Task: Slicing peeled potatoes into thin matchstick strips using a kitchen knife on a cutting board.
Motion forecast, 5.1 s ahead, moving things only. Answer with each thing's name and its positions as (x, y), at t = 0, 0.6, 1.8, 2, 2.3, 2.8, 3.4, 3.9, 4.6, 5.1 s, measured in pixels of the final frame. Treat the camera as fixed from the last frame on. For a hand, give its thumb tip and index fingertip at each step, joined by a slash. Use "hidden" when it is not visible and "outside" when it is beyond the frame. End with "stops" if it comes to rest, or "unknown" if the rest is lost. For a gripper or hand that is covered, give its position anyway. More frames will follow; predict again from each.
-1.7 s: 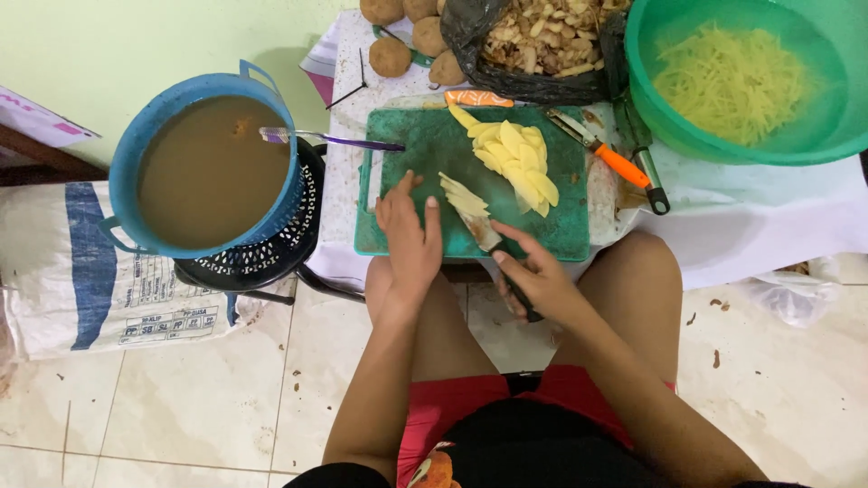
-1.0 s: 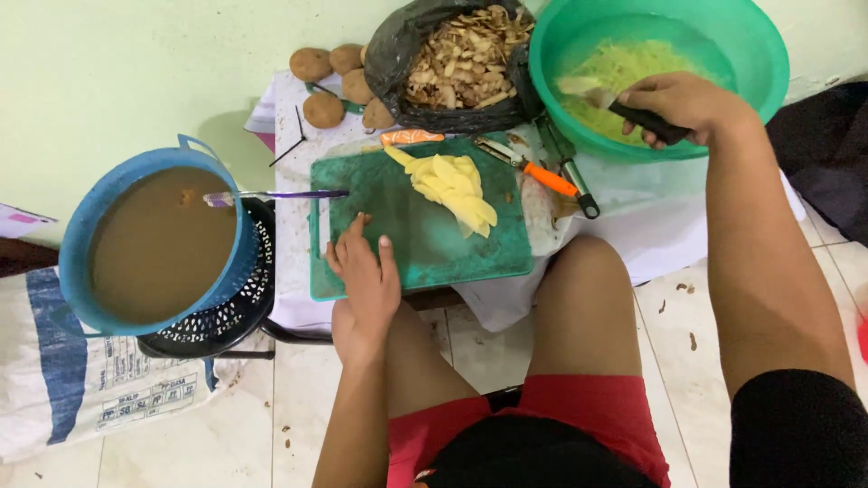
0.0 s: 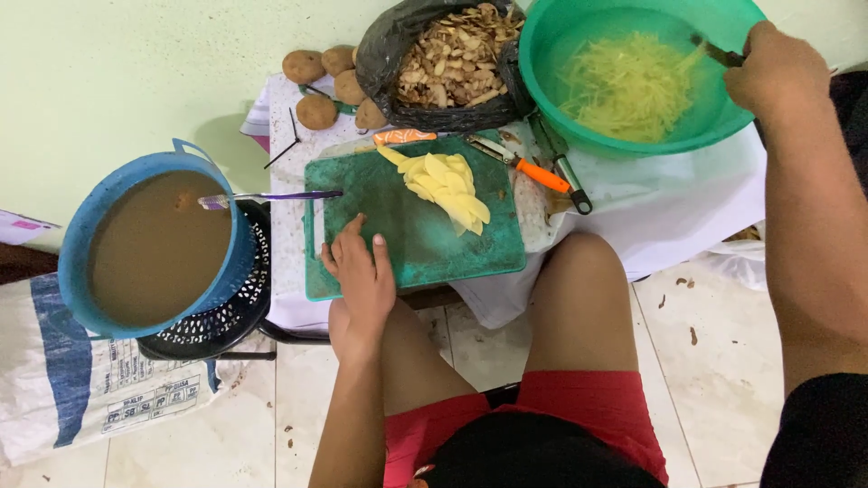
black-handled kitchen knife: (722, 56) (627, 119) (681, 32) (663, 57) (617, 85) (509, 176) (482, 233) (449, 257) (431, 248) (451, 260)
left hand: (378, 241)/(364, 218) (389, 241)/(371, 217) (388, 242)/(372, 218) (389, 241)/(373, 218) (400, 237)/(383, 222) (471, 208)/(461, 195) (404, 232)/(406, 236) (410, 250)/(409, 239) stops
right hand: (748, 77)/(757, 59) (640, 133)/(636, 117) (694, 57)/(706, 26) (687, 77)/(695, 55) (635, 107)/(645, 78) (532, 192)/(532, 178) (491, 261)/(486, 241) (471, 278)/(459, 261) (452, 274)/(431, 245) (479, 292)/(460, 263)

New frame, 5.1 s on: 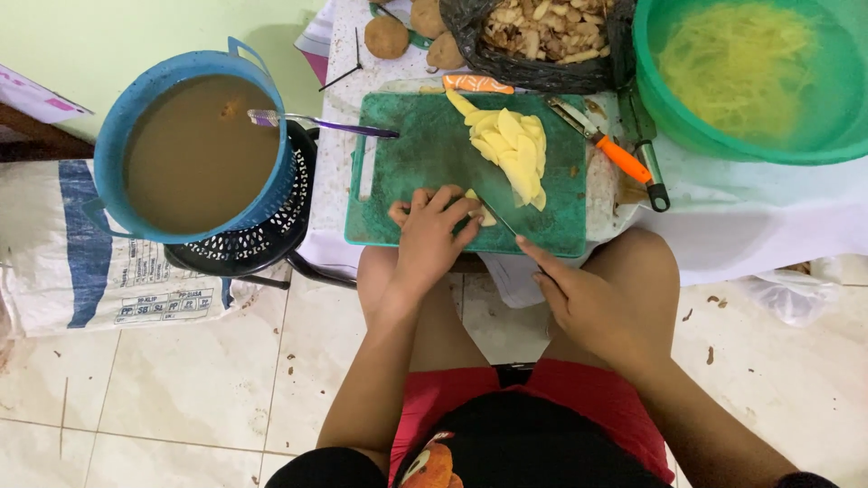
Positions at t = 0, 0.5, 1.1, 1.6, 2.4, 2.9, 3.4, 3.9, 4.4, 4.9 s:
black-handled kitchen knife: (517, 237) (492, 215) (515, 235) (491, 214) (501, 229) (516, 250) (501, 229) (523, 257) (504, 230) (495, 224)
right hand: (542, 278)/(524, 242) (512, 255)/(496, 219) (535, 270)/(517, 233) (512, 249)/(496, 213) (522, 265)/(506, 229) (542, 292)/(525, 256) (520, 265)/(505, 229) (546, 300)/(531, 267) (523, 261)/(505, 227) (517, 265)/(502, 230)

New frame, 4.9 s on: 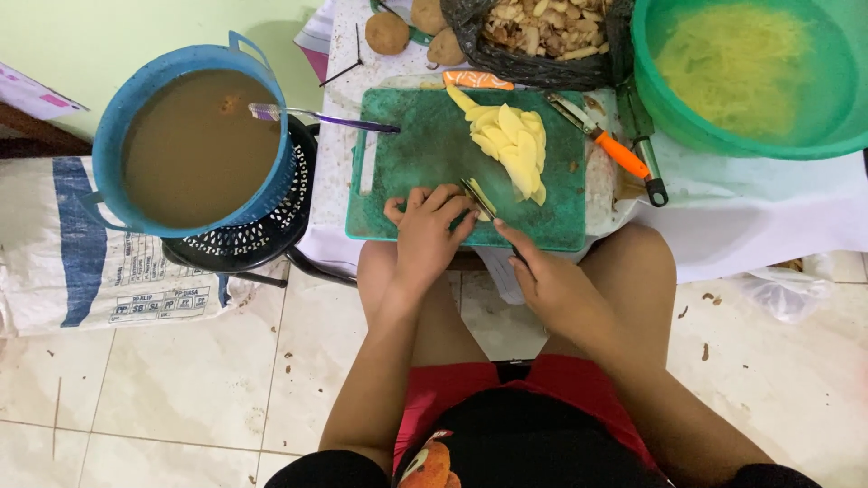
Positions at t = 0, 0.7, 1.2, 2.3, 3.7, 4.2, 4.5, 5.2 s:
black-handled kitchen knife: (496, 221) (506, 229) (501, 227) (503, 227) (501, 231) (515, 249) (506, 231) (507, 242)
right hand: (518, 262)/(503, 227) (529, 270)/(513, 234) (525, 265)/(508, 231) (523, 263)/(507, 225) (526, 270)/(507, 234) (543, 294)/(526, 256) (530, 269)/(512, 234) (534, 284)/(514, 246)

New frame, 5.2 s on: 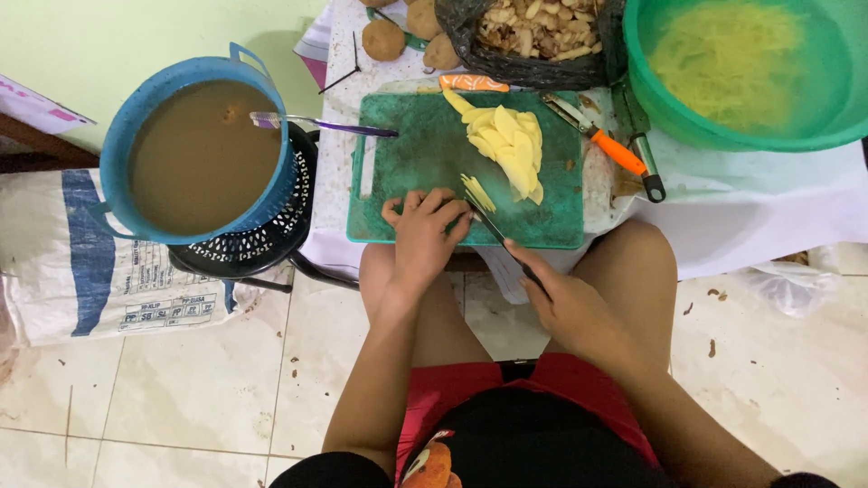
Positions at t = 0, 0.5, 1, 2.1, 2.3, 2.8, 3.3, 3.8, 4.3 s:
black-handled kitchen knife: (506, 243) (504, 239) (499, 237) (488, 223) (503, 240) (531, 244) (501, 249) (689, 119) (746, 98)
potato slice cut into strips: (477, 194) (477, 194) (477, 194) (478, 194) (479, 193) (477, 194) (475, 193) (662, 50) hidden
left hand: (474, 209)/(470, 210) (473, 210)/(471, 211) (473, 212)/(471, 211) (473, 213)/(472, 213) (473, 211)/(472, 209) (474, 203)/(469, 204) (476, 204)/(470, 206) (460, 209)/(451, 193) (464, 211)/(454, 193)
right hand: (533, 284)/(513, 246) (526, 273)/(508, 238) (522, 274)/(504, 240) (509, 261)/(493, 228) (530, 279)/(510, 243) (543, 264)/(536, 231) (504, 259)/(501, 225) (718, 135)/(709, 118) (750, 99)/(751, 108)

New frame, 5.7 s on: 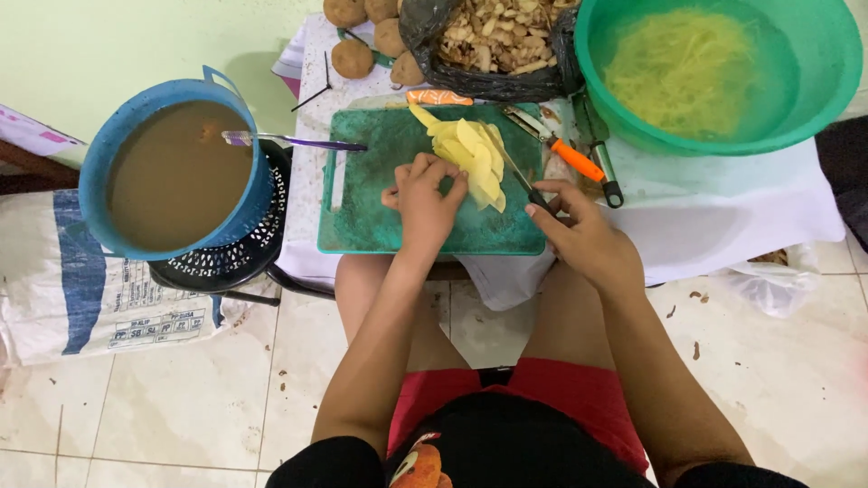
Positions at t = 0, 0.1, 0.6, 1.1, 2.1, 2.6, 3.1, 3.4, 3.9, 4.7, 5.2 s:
black-handled kitchen knife: (533, 194) (527, 198) (481, 241) (469, 240) (482, 254) (468, 240) (490, 266) (471, 242) (452, 223) (468, 243) (487, 264)
thin potato slice: (457, 176) (455, 190) (431, 218) stops
left hand: (467, 172)/(463, 182) (455, 176)/(452, 183) (424, 210)/(414, 214) (431, 213)/(433, 209) (435, 216)/(437, 213) (436, 217)/(435, 214) stops
right hand: (534, 203)/(537, 190) (531, 215)/(533, 195) (491, 257)/(483, 230) (478, 261)/(468, 226) (499, 282)/(485, 253) (479, 267)/(468, 236) (507, 294)/(495, 267) (484, 266)/(472, 239) (467, 245)/(454, 218) (480, 269)/(465, 239) (505, 294)/(496, 268)

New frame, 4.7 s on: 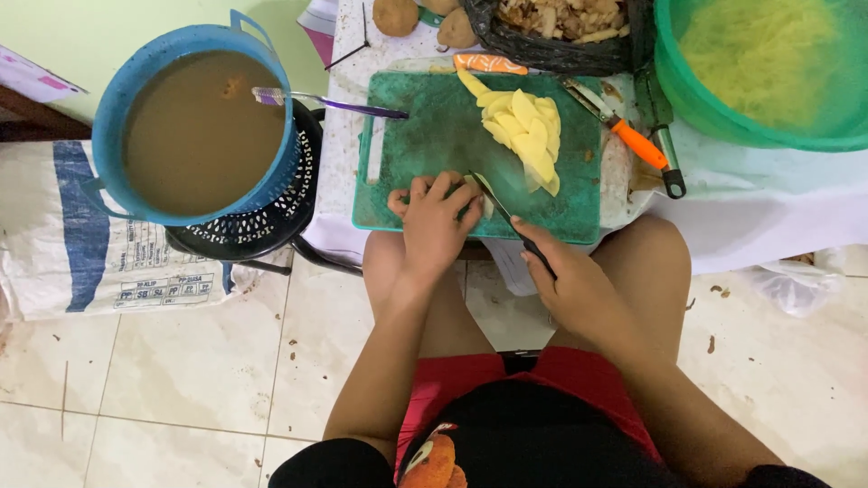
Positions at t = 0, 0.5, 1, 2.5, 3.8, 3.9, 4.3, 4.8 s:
black-handled kitchen knife: (515, 225) (535, 250) (513, 222) (524, 248) (507, 221) (507, 224) (497, 214) (503, 214)
right hand: (527, 254)/(512, 220) (554, 284)/(542, 254) (527, 254)/(511, 218) (541, 283)/(530, 249) (518, 249)/(507, 214) (517, 253)/(506, 217) (510, 244)/(497, 210) (515, 242)/(503, 208)

